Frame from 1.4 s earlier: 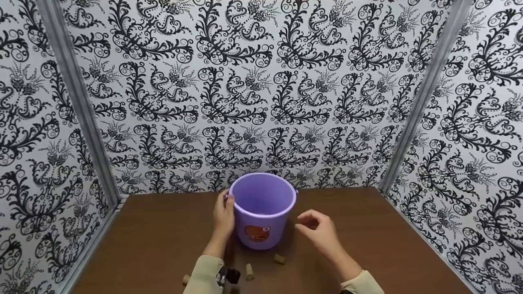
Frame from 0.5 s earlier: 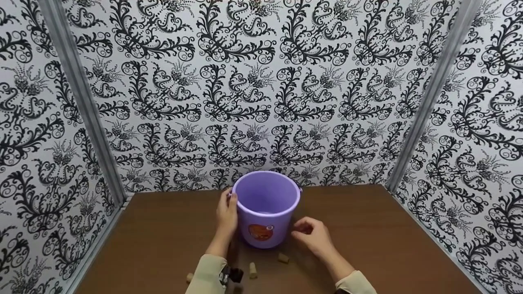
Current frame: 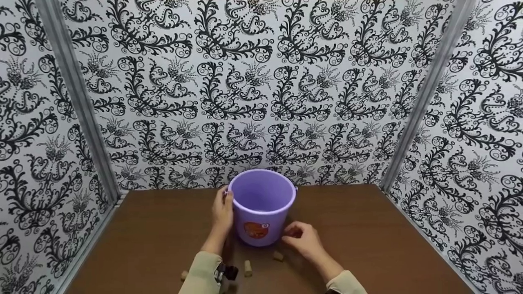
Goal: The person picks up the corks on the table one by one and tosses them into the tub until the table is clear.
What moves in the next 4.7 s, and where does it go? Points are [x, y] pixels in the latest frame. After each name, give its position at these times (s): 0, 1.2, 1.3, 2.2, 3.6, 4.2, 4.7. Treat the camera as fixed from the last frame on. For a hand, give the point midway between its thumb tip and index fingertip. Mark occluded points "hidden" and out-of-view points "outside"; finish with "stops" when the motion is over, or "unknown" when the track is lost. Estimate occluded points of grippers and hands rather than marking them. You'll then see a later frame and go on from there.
tan cork: [279, 256] [279, 256] [279, 256] [276, 254] [279, 253] [286, 246] [290, 239]
right hand: [286, 238] [277, 251] [276, 252] [276, 257] [280, 257] [286, 249] [291, 242]

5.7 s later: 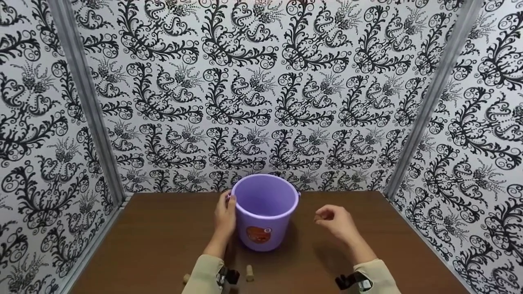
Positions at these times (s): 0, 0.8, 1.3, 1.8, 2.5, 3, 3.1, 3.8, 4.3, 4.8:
tan cork: [317, 218] [311, 199] [296, 187] [287, 187] [274, 187] [271, 189] [272, 190] hidden hidden hidden
right hand: [318, 221] [312, 201] [297, 190] [287, 191] [275, 190] [272, 194] [272, 195] [272, 193] [296, 193] [307, 202]

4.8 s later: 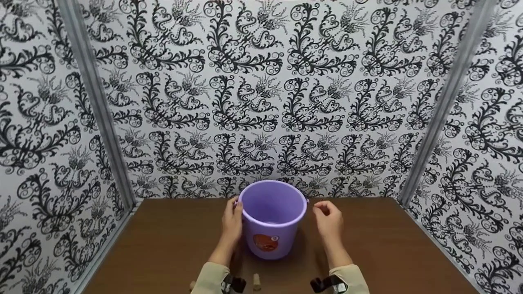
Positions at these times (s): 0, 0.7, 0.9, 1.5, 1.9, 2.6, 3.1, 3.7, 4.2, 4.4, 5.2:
left hand: [242, 202] [242, 201] [241, 201] [241, 201] [241, 201] [240, 201] [237, 201] [229, 214] [238, 231] [244, 240] [260, 285]
right hand: [315, 209] [313, 197] [310, 197] [306, 196] [305, 195] [305, 197] stops

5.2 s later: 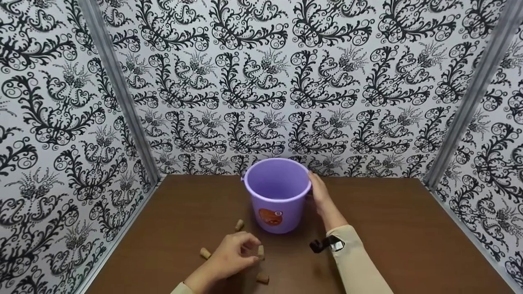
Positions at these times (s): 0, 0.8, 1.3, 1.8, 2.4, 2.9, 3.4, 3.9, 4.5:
left hand: [259, 255] [264, 275] [269, 279] [268, 282] [270, 278] [270, 277] [263, 284] stops

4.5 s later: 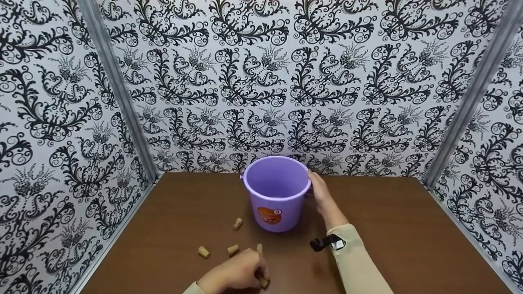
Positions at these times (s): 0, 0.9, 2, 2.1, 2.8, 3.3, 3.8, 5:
tan cork: [264, 283] [266, 271] [249, 199] [248, 196] [252, 183] [254, 172] [260, 166] hidden
left hand: [263, 285] [268, 273] [254, 203] [252, 200] [256, 186] [258, 177] [264, 171] [279, 170]

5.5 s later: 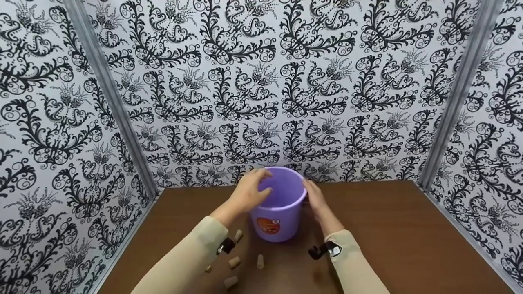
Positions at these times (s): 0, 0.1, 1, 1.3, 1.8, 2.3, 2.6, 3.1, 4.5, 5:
tan cork: [208, 269] [208, 269] [208, 269] [208, 269] [208, 269] [208, 269] [208, 269] [208, 269] [211, 262] [211, 258]
left hand: [274, 185] [271, 187] [228, 221] [222, 232] [217, 244] [213, 253] [214, 260] [212, 267] [214, 266] [215, 264]

